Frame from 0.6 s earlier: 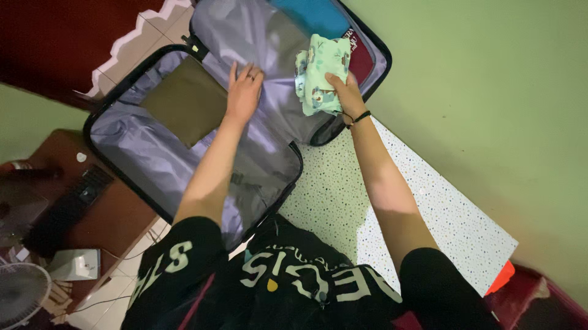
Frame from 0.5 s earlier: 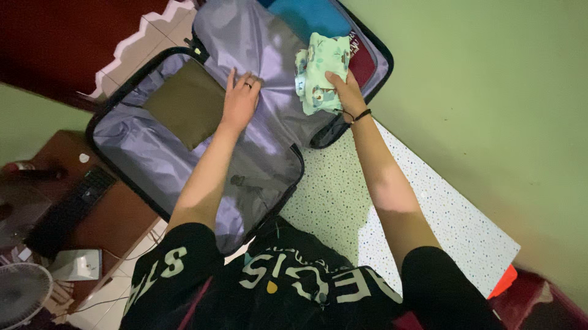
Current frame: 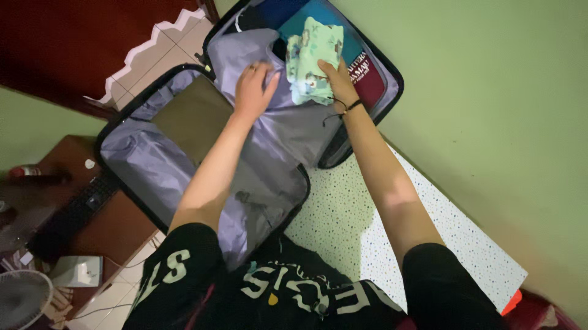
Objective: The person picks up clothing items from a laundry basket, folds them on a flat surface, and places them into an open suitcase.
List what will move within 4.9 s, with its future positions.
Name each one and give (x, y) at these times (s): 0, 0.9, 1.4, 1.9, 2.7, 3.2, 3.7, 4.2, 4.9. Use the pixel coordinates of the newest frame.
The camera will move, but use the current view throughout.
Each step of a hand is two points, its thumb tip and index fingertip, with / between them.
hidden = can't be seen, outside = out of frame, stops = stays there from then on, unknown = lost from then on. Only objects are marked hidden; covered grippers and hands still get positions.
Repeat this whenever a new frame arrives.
mint green patterned folded garment: (314, 60) outside outside outside outside (268, 7) outside outside outside
left hand: (278, 78)/(271, 70) outside outside outside (268, 3)/outside (272, 12)/outside outside outside outside
right hand: (320, 61)/(319, 50) (305, 4)/outside (302, 8)/outside outside outside outside outside outside (274, 9)/outside

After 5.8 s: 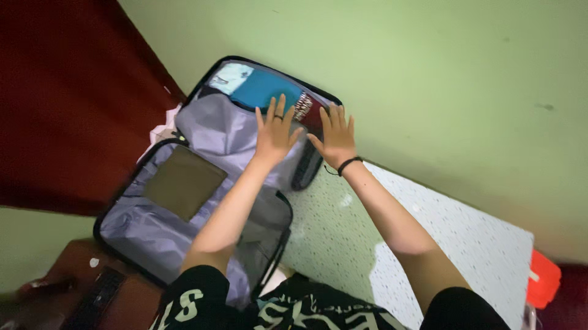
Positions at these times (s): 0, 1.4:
left hand: (301, 131)/(292, 107) outside/(500, 316)
right hand: (309, 137)/(324, 109) outside

